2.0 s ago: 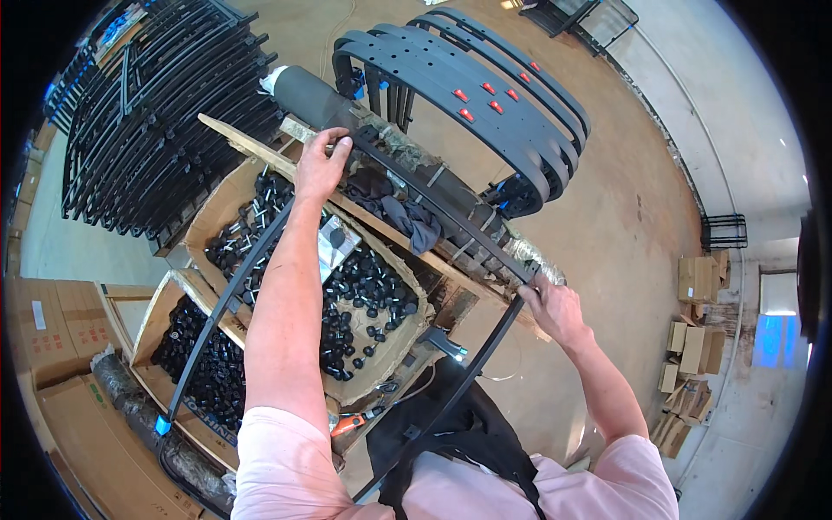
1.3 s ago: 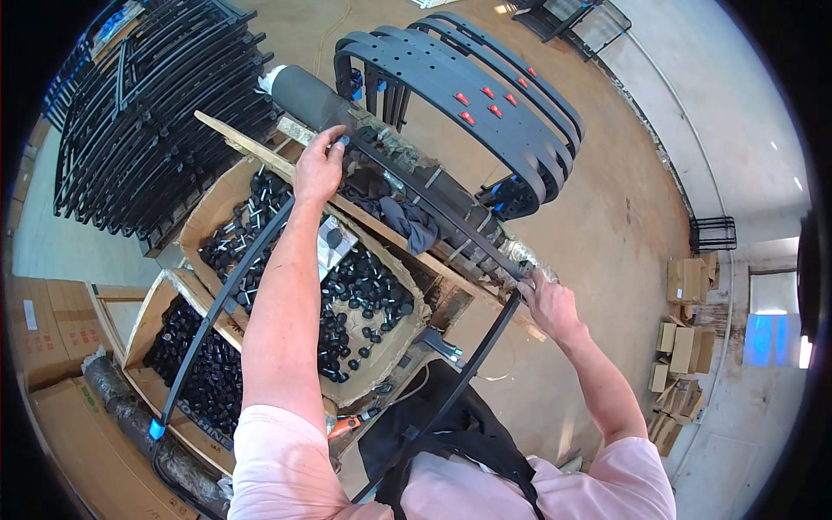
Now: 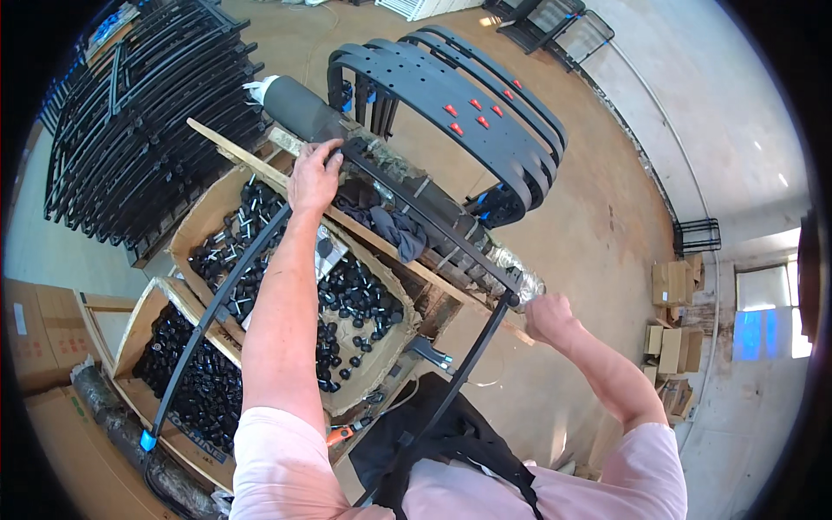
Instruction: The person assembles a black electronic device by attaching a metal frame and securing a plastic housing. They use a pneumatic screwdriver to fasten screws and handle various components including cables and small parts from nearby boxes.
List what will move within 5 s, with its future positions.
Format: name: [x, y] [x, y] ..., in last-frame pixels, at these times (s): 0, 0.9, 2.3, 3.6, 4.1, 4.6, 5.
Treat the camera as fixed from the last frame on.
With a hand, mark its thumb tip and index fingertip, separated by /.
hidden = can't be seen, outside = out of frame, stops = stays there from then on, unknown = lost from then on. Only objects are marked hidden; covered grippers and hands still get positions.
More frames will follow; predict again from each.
black tubular metal frame with blue clips: [322, 357] [320, 352] [306, 352] [283, 394] stops
black threaded knob: hidden hidden [305, 221] [302, 391] [324, 476] [318, 503] [350, 490]
black threaded knob: hidden hidden [326, 251] [297, 291] [231, 252] [228, 236] [215, 251]
left hand: [339, 157]/[338, 141] [351, 150]/[318, 121] [317, 227]/[303, 218] [294, 390]/[300, 384] [328, 481]/[316, 466] [325, 506]/[312, 494] [360, 493]/[342, 482]
right hand: [531, 316]/[531, 303] [506, 301]/[523, 299] [510, 308]/[522, 301] [278, 343]/[265, 327] [201, 316]/[190, 317] [183, 311]/[192, 291] [188, 316]/[194, 288]

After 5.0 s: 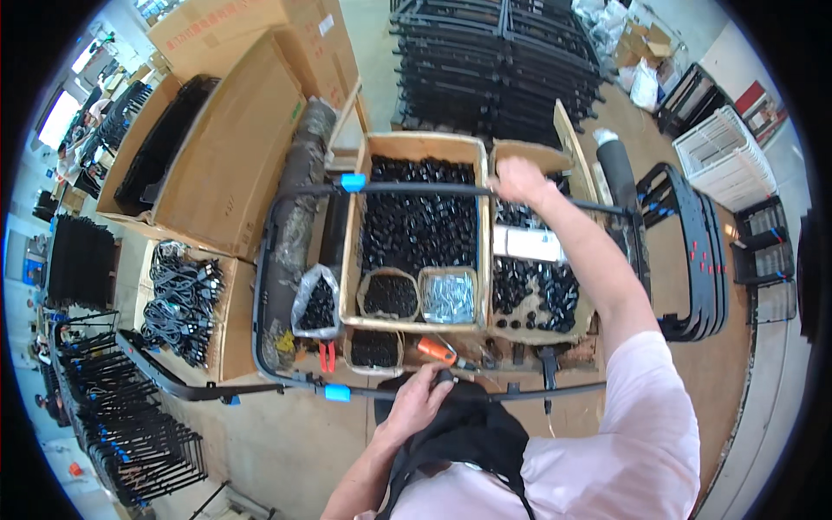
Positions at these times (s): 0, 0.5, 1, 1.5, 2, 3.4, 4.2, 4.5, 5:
black threaded knob: [443, 377] [482, 401] [495, 399] [496, 392] [504, 395] stops
black threaded knob: [495, 179] [474, 166] [479, 173] [484, 173] [497, 175] [505, 166] [523, 174] stops
left hand: [450, 385]/[446, 366] [485, 414]/[487, 393] [489, 415]/[502, 397] [490, 400]/[497, 388] [506, 407]/[505, 395] [505, 409]/[507, 385] [507, 411]/[506, 391] [504, 410]/[502, 383] [498, 411]/[507, 390]
right hand: [494, 179]/[509, 175] [481, 171]/[483, 160] [499, 183]/[497, 173] [485, 178]/[502, 173] [496, 186]/[509, 178] [488, 180]/[507, 170] [522, 184]/[522, 179] [510, 177]/[509, 174] [508, 175]/[510, 173]

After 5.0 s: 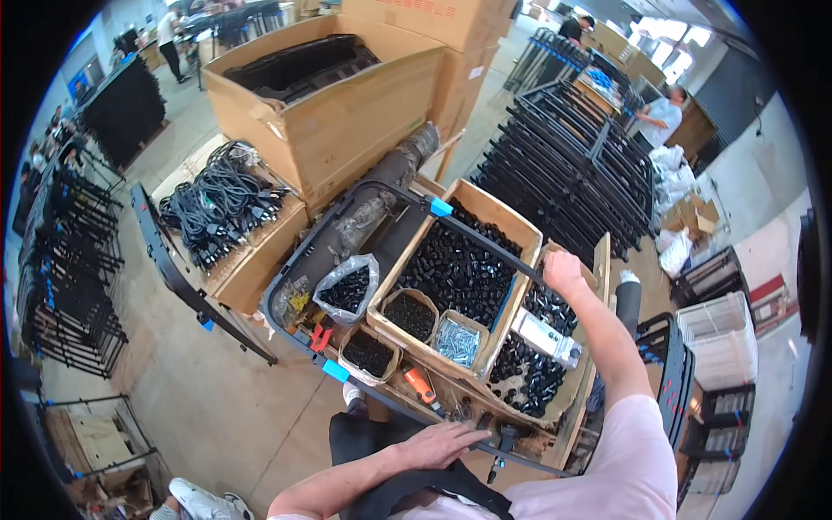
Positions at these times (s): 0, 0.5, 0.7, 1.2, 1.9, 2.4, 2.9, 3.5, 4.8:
black power cord: hidden hidden hidden hidden [230, 196] [197, 132] [218, 71] [368, 367] [357, 388]
left hand: [465, 451]/[481, 434] [465, 452]/[481, 437] [472, 449]/[480, 433] [300, 284]/[294, 267] [229, 185]/[228, 194] [191, 120]/[195, 122] [211, 120]/[223, 124] [352, 381]/[347, 378] [307, 396]/[300, 403]
right hand: [548, 265]/[550, 265] [537, 275]/[545, 263] [534, 266]/[543, 258] [478, 443]/[479, 430] [481, 445]/[494, 429] [491, 442]/[496, 437] [488, 452]/[492, 443] [466, 442]/[483, 435] [511, 322]/[497, 315]

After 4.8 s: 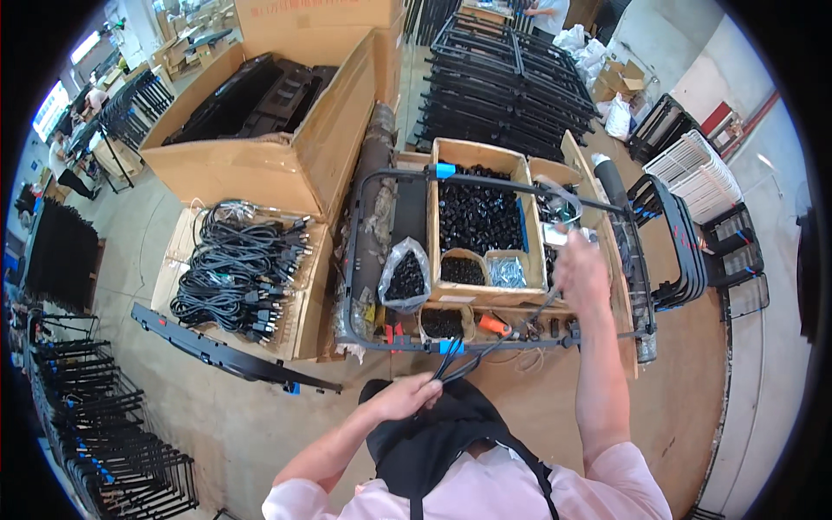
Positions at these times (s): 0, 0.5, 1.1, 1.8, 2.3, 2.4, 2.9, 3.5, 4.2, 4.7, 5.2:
black power cord: [487, 348] [518, 347] [527, 395] [470, 411] [432, 404] [427, 401] [414, 395] [396, 383] stops
left hand: [441, 385]/[433, 396] [477, 334]/[473, 297] [507, 374]/[497, 361] [448, 394]/[460, 400] [432, 400]/[438, 400] [424, 395]/[430, 396] [400, 382]/[416, 380] [388, 361]/[398, 355] [386, 355]/[394, 357] stops
right hand: [576, 234]/[561, 234] [531, 345]/[509, 345] [538, 399]/[524, 389] [495, 412]/[479, 402] [447, 415]/[434, 404] [441, 411]/[433, 399] [425, 401]/[422, 397] [402, 382]/[398, 388] [397, 377]/[392, 382] stops

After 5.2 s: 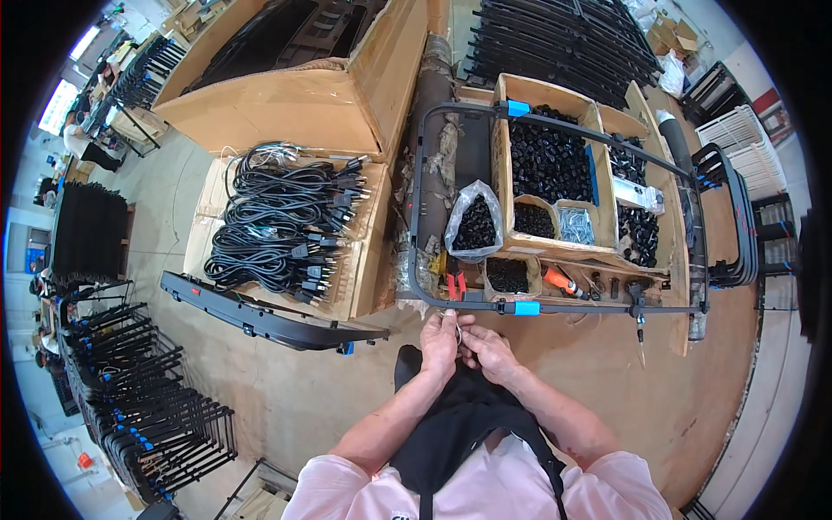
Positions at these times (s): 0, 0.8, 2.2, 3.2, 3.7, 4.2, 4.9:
black power cord: [459, 335] [459, 341] [445, 281] [442, 277] [448, 275] stops
left hand: [449, 310]/[458, 315] [464, 356]/[466, 360] [446, 314]/[450, 318] [452, 313]/[462, 314] stops
right hand: [462, 332]/[455, 335] [457, 321]/[456, 326] [439, 247]/[448, 264] [427, 234]/[432, 245] [462, 219]/[464, 221] [469, 235]/[476, 224] [500, 249]/[498, 246]

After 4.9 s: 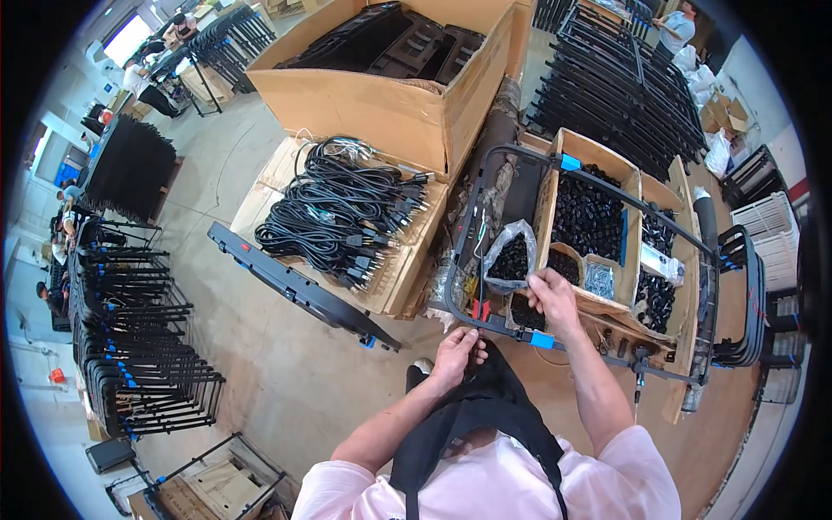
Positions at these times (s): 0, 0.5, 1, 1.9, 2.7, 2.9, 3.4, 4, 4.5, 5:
black power cord: [480, 296] [484, 299] [485, 300] [475, 311] [464, 335] [462, 337] [463, 337] [475, 329] stops
small black plastic cord clip: [532, 277] [500, 364] [475, 335] [459, 327] [465, 337] stops
red-handled pliers: [480, 308] [480, 308] [480, 308] [480, 308] [480, 308] [480, 308] [480, 308] [480, 308] [479, 338] [477, 374]
left hand: [474, 332]/[479, 335] [474, 329]/[476, 336] [471, 328]/[471, 333] [465, 340]/[464, 336] [464, 343]/[469, 345] [464, 342]/[469, 347] [462, 344]/[468, 346] [460, 347]/[460, 349] [459, 349]/[463, 354] [465, 342]/[470, 348]
right hand: [530, 283]/[528, 281] [507, 359]/[503, 357] [480, 332]/[474, 333] [474, 335]/[463, 325] [473, 338]/[467, 331] [471, 340]/[463, 334] [470, 340]/[468, 332] [471, 360]/[473, 345] [476, 316]/[481, 311] [475, 391]/[492, 364]

